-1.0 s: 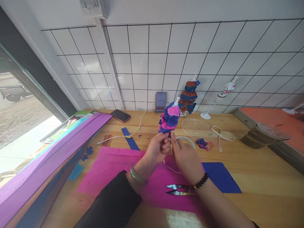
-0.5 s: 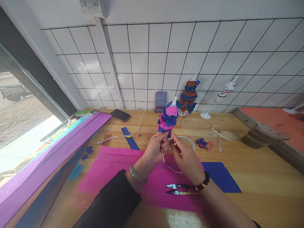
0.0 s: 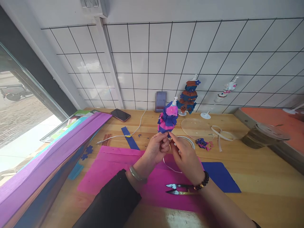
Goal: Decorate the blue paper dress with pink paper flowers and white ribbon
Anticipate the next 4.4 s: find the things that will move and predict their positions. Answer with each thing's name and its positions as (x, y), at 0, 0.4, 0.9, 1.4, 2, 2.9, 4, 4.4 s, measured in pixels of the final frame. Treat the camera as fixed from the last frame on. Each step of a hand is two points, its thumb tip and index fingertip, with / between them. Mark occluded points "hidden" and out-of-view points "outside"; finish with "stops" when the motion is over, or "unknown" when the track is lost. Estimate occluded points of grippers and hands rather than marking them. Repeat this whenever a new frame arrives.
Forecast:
left hand: (168, 134)/(163, 139) (165, 134)/(162, 141) (165, 134)/(163, 141) (165, 133)/(161, 139) (165, 134)/(162, 139) (147, 130)/(145, 135) (142, 156)/(145, 152) (143, 158)/(146, 153)
right hand: (173, 145)/(167, 133) (174, 144)/(169, 135) (174, 131)/(174, 129) (172, 131)/(172, 128) (173, 131)/(172, 127) (177, 136)/(178, 142) (151, 153)/(150, 155) (154, 152)/(153, 156)

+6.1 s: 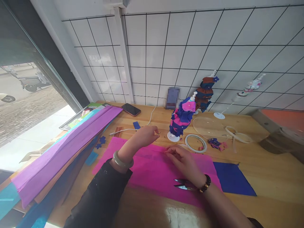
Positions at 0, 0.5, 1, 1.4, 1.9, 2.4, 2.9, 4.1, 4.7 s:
small pink paper flower: (166, 151) (185, 138) (184, 132) (183, 130) (183, 129) (183, 128) (183, 126) hidden hidden
left hand: (159, 135)/(159, 135) (180, 137)/(176, 133) (180, 131)/(174, 134) (180, 130)/(174, 134) (181, 130)/(175, 135) (181, 130)/(174, 135) (181, 130)/(175, 134) (179, 133)/(173, 135) (167, 130)/(171, 129)
right hand: (168, 153)/(167, 155) (188, 141)/(186, 141) (188, 134)/(187, 133) (186, 130)/(185, 130) (186, 129)/(185, 129) (185, 129)/(185, 130) (184, 128)/(186, 128) (207, 95)/(204, 89) (198, 93)/(192, 92)

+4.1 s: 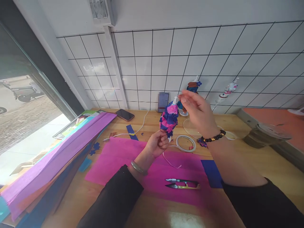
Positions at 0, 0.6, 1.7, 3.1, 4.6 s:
small pink paper flower: hidden hidden hidden (149, 146) (156, 164)
left hand: (166, 135)/(161, 137) (157, 133)/(160, 132) (145, 152)/(145, 151) (143, 153)/(145, 147) (149, 156)/(150, 147)
right hand: (183, 100)/(182, 94) (177, 98)/(173, 97) (161, 150)/(158, 148) (153, 148)/(150, 149) (160, 166)/(159, 168)

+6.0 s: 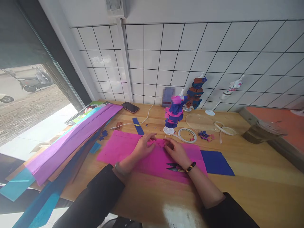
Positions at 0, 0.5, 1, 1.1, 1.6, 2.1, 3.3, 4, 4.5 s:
left hand: (154, 142)/(157, 134) (157, 146)/(159, 135) (159, 146)/(158, 134) (159, 145)/(158, 133) (153, 135)/(151, 128) (177, 124)/(174, 127) (185, 134)/(181, 143) (167, 135)/(165, 139) (178, 138)/(174, 141)
right hand: (165, 146)/(162, 140) (163, 145)/(161, 140) (160, 145)/(159, 140) (162, 145)/(160, 140) (166, 144)/(164, 141) (188, 125)/(186, 133) (199, 134)/(200, 142) (177, 145)/(175, 148) (174, 149)/(172, 152)

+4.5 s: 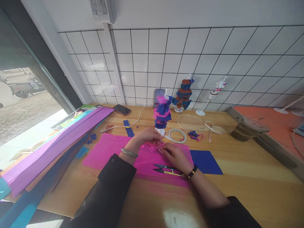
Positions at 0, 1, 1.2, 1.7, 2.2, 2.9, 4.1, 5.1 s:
black and yellow thread snips: (170, 170) (170, 170) (170, 170) (170, 170) (170, 170) (170, 170) (183, 138) (180, 141)
left hand: (166, 139)/(162, 141) (174, 144)/(172, 141) (174, 145)/(173, 143) (173, 146)/(174, 144) (173, 146)/(174, 141) (173, 140)/(172, 142) (170, 141)/(171, 136) (172, 148)/(175, 143)
right hand: (162, 150)/(161, 153) (174, 146)/(173, 147) (176, 145)/(174, 143) (176, 145)/(174, 145) (177, 143)/(175, 144) (178, 142)/(176, 144) (180, 142)/(178, 142) (175, 144)/(174, 147)

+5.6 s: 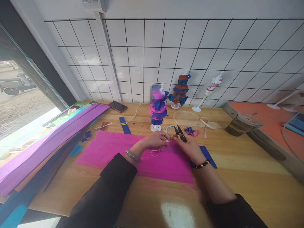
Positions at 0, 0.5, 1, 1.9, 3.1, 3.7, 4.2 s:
black and yellow thread snips: (181, 134) (177, 135) (180, 134) (174, 138) (172, 138) (172, 139) (171, 141)
white ribbon strip: (155, 150) (155, 151) (156, 150) (156, 148) (156, 149) (169, 152) (166, 152)
left hand: (167, 145)/(169, 141) (167, 146)/(170, 143) (170, 144)/(169, 147) (165, 138)/(169, 134) (167, 142)/(172, 136) (166, 136)/(168, 136) (167, 132)/(164, 137)
right hand: (173, 138)/(173, 138) (170, 140)/(171, 138) (171, 139)/(172, 136) (174, 138)/(175, 144) (172, 138)/(178, 148) (171, 140)/(177, 148) (170, 142)/(174, 148)

